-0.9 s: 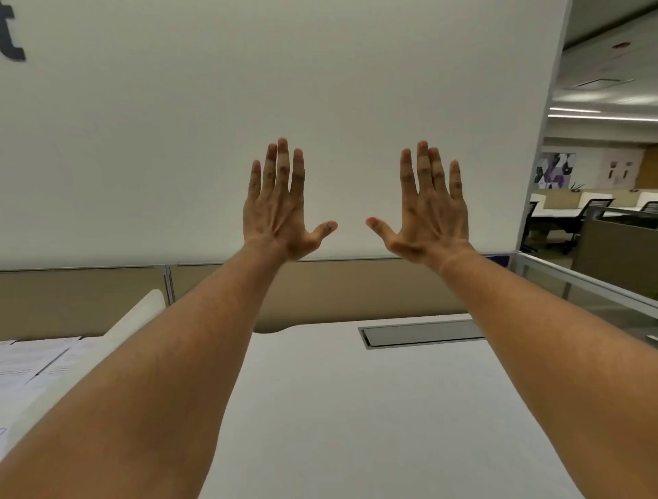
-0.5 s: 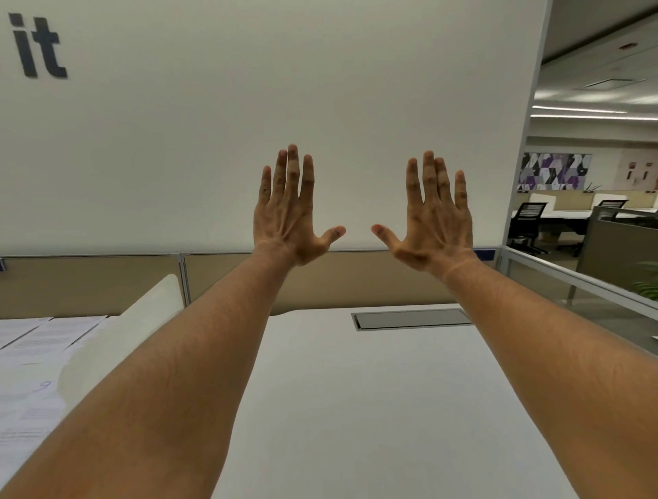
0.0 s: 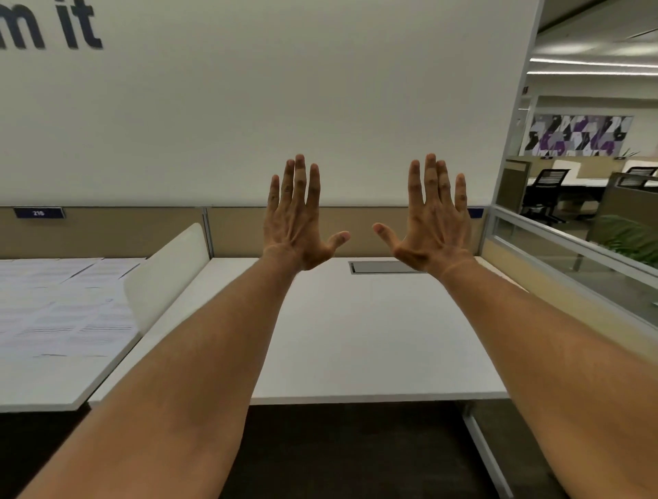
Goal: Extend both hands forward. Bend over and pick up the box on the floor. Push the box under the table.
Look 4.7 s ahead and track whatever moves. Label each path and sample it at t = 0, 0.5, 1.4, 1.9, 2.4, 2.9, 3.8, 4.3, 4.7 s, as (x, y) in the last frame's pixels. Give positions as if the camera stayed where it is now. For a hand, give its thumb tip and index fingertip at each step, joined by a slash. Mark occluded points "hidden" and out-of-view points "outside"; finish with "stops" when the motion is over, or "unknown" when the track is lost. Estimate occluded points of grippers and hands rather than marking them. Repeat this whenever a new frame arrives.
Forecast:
left hand: (348, 235)/(310, 166) (370, 346)/(317, 253) outside outside outside outside outside outside outside
right hand: (377, 226)/(422, 164) (411, 339)/(475, 255) outside outside outside outside outside outside outside

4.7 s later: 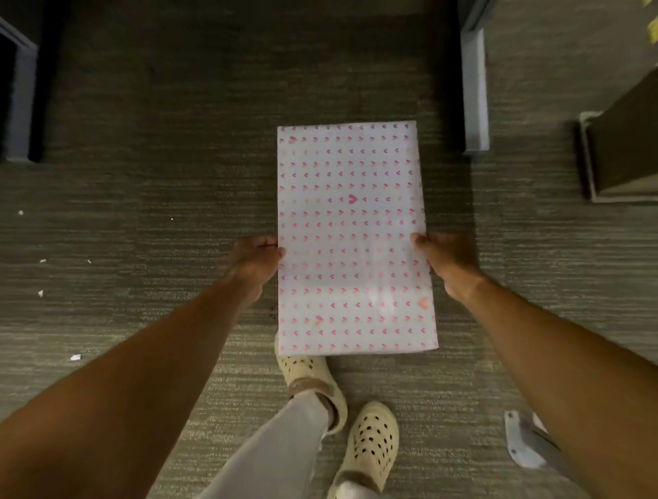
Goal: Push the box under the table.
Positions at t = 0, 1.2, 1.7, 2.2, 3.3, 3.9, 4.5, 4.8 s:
white box with pink hearts: (353, 233) hidden (383, 57) (383, 60) (386, 55) stops

